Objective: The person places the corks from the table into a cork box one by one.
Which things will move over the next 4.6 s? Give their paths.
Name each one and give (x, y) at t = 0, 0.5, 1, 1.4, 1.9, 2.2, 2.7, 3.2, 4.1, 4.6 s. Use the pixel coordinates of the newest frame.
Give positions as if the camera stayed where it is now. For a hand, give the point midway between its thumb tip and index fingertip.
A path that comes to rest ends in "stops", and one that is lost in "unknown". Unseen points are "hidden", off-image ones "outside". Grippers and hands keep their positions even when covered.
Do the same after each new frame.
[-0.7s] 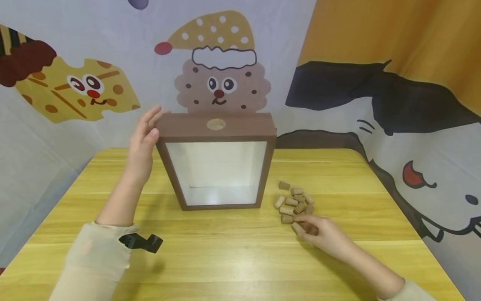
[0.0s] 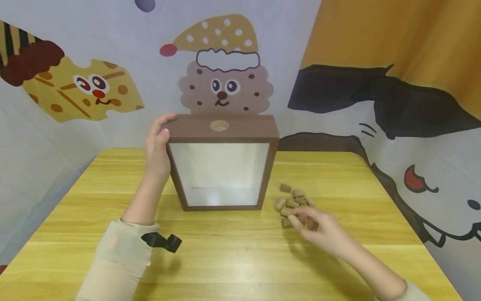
tan cork: (295, 222) (287, 188) (274, 151) (257, 124) (232, 108) (222, 109) (250, 198) stops
right hand: (295, 222) (289, 189) (278, 152) (260, 124) (234, 108) (224, 110) (221, 119) (243, 131) (280, 202) (288, 221)

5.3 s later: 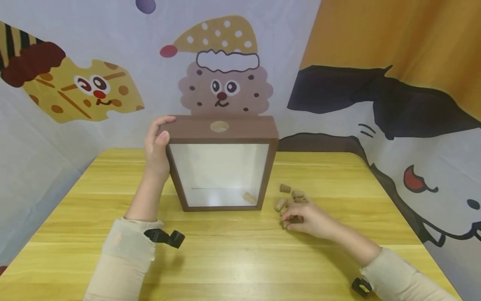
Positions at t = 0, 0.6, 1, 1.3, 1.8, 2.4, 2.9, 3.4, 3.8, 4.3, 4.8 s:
tan cork: (285, 222) (284, 215) (275, 200) (267, 183) (256, 138) (232, 108) (222, 112) (210, 201) stops
right hand: (287, 226) (285, 216) (279, 201) (273, 187) (260, 139) (236, 106) (224, 111) (225, 115) (258, 120) (289, 153) (290, 176)

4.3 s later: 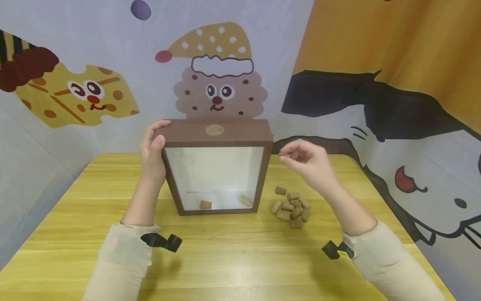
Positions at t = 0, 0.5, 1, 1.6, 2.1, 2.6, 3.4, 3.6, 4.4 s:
tan cork: (281, 191) (281, 191) (281, 191) (279, 190) (280, 183) (281, 171) (279, 149) (271, 144) (226, 117)
right hand: (283, 156) (285, 179) (283, 188) (280, 190) (283, 183) (284, 171) (284, 147) (275, 143) (228, 119)

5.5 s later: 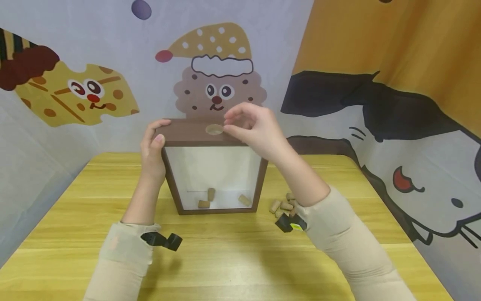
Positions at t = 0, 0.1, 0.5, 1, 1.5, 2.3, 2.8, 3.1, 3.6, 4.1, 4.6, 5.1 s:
tan cork: (290, 196) (290, 196) (290, 196) (290, 196) (290, 196) (290, 196) (289, 194) (290, 189) (291, 172) (289, 151) (272, 139) (237, 125)
right hand: (226, 123) (233, 128) (258, 151) (281, 181) (291, 190) (291, 194) (291, 194) (293, 187) (296, 172) (296, 152) (278, 138) (241, 124)

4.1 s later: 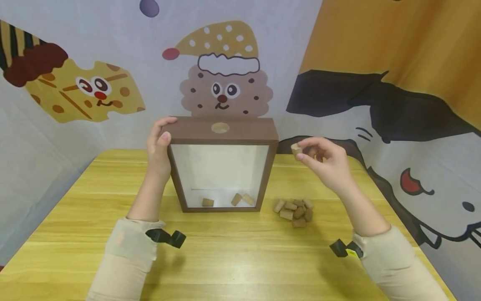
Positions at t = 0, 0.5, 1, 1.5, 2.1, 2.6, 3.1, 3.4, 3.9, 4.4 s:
tan cork: (297, 151) (282, 140) (246, 125) (228, 119) (221, 200) stops
right hand: (302, 152) (285, 138) (248, 123) (229, 117) (226, 120) (244, 132) (273, 173) (286, 189) (306, 195) (309, 199)

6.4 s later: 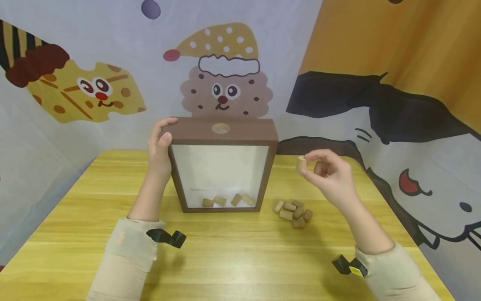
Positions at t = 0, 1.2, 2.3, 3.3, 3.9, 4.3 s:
tan cork: (301, 165) (232, 113) (216, 199) stops
right hand: (307, 166) (237, 112) (241, 129) (294, 187) (300, 201) (298, 203)

